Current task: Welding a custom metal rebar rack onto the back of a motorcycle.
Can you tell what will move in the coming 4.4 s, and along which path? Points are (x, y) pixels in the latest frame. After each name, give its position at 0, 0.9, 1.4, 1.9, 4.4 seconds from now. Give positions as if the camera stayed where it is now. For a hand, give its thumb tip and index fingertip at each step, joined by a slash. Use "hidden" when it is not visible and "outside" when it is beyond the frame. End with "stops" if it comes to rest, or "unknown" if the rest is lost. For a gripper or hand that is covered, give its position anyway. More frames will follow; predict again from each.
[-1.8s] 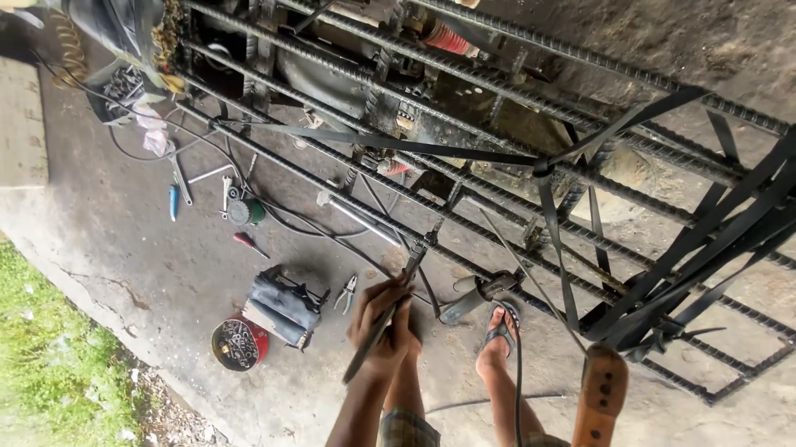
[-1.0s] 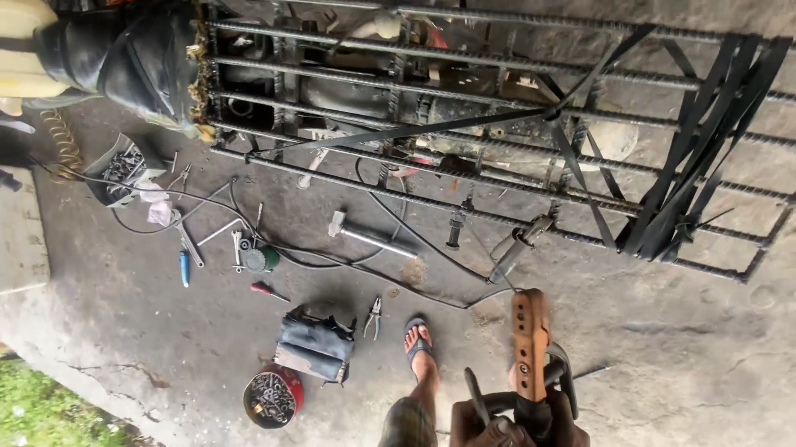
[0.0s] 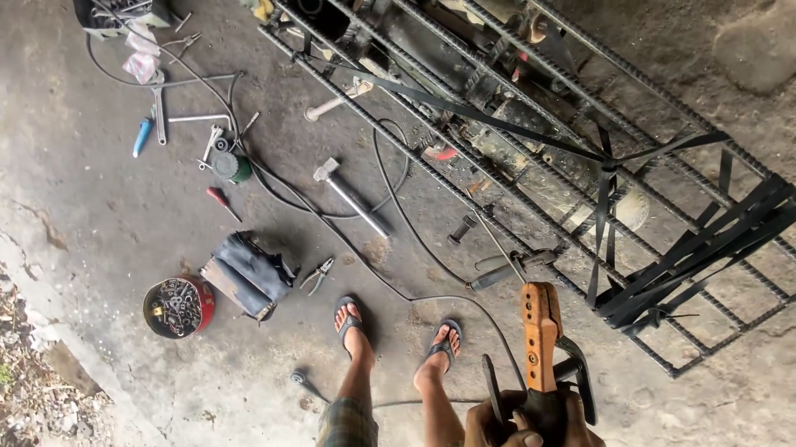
left hand: (538, 434)/(512, 393) (527, 430)/(509, 393) (527, 429)/(514, 393) (528, 427)/(527, 395) (531, 423)/(533, 397)

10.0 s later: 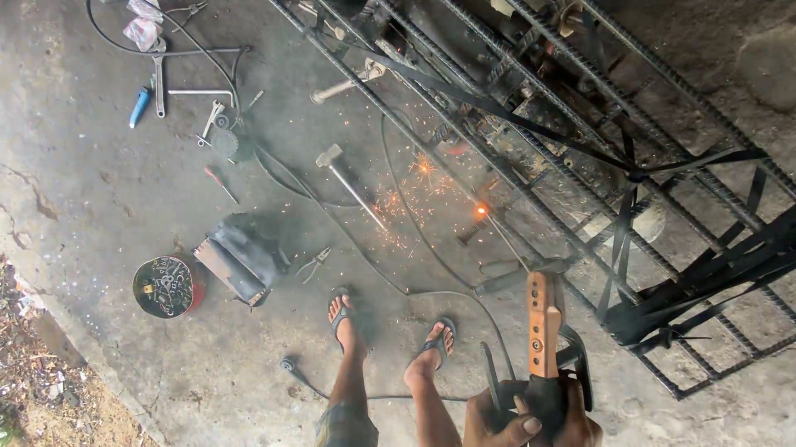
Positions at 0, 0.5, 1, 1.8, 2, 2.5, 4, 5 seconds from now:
orange welding electrode holder with rod: (542, 344) (542, 345) (541, 343) (539, 340) (540, 339) (538, 337) (537, 334) (531, 330)
left hand: (531, 423)/(524, 389) (532, 421)/(530, 390) (530, 420)/(527, 389) (530, 418)/(527, 385) (531, 416)/(527, 384) (531, 414)/(526, 384) (528, 412)/(521, 381) (523, 405)/(517, 375)
right hand: (519, 400)/(547, 376) (530, 399)/(543, 382) (523, 401)/(542, 382) (515, 392)/(553, 373) (517, 392)/(542, 379) (518, 390)/(538, 378) (512, 392)/(544, 367) (510, 384)/(531, 368)

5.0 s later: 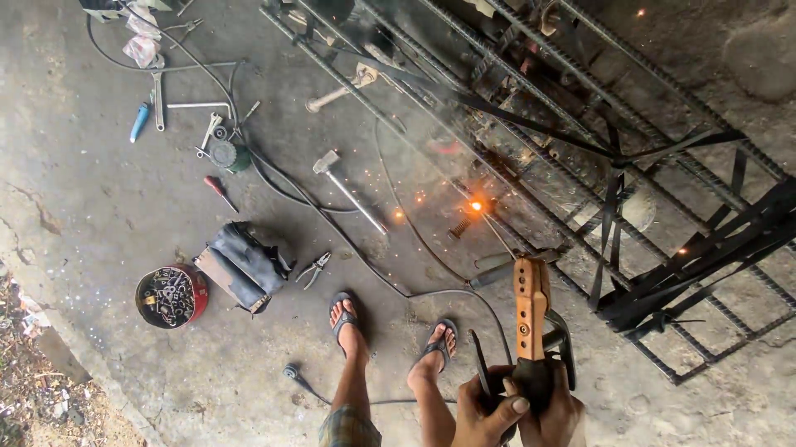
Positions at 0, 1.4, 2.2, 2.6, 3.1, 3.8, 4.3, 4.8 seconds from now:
orange welding electrode holder with rod: (531, 328) (529, 321) (527, 322) (526, 319) (527, 318) (526, 320) (520, 316) (523, 312)
long dark metal chisel: (484, 374) (482, 369) (480, 370) (480, 369) (480, 367) (479, 368) (477, 354) (479, 352)
left hand: (523, 403)/(518, 374) (520, 391)/(515, 366) (519, 394)/(511, 370) (518, 388)/(511, 365) (516, 388)/(510, 364) (513, 388)/(505, 361) (512, 380)/(501, 359) (512, 371)/(505, 357)
right hand: (511, 383)/(532, 367) (506, 375)/(533, 353) (506, 372)/(528, 361) (504, 369)/(527, 355) (503, 369)/(529, 354) (501, 369)/(518, 360) (494, 361)/(511, 352) (496, 352)/(510, 345)

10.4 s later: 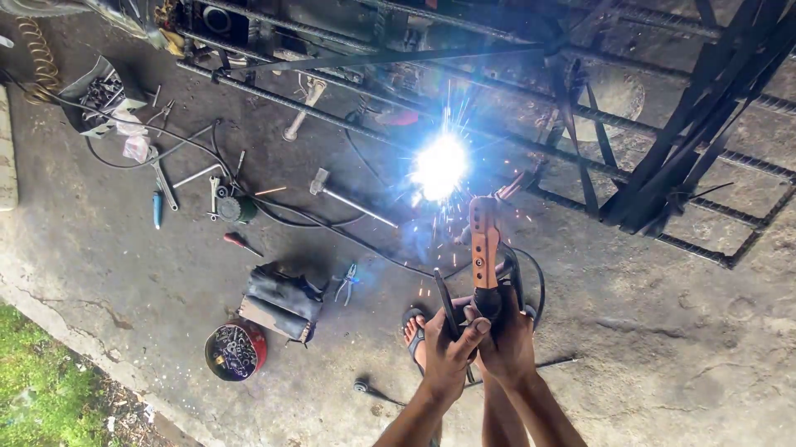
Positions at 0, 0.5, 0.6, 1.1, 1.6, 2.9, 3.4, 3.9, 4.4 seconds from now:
orange welding electrode holder with rod: (484, 261) (483, 260) (483, 259) (487, 267) (485, 266) (506, 291) (536, 371) (559, 350) (560, 304)
long dark metal chisel: (450, 317) (449, 316) (449, 315) (448, 318) (449, 320) (450, 329) (413, 366) (429, 379) (448, 283)
left hand: (484, 321)/(480, 309) (483, 322)/(477, 305) (482, 322)/(477, 309) (487, 330)/(482, 309) (485, 328)/(480, 314) (483, 349)/(477, 314) (423, 359)/(435, 369) (438, 371)/(445, 382) (467, 276)/(458, 265)
right hand: (470, 309)/(483, 297) (469, 315)/(483, 296) (468, 315)/(482, 296) (468, 315)/(484, 299) (469, 315)/(480, 304) (475, 345)/(497, 318) (508, 412)/(537, 378) (527, 384)/(544, 373) (545, 339)/(551, 336)

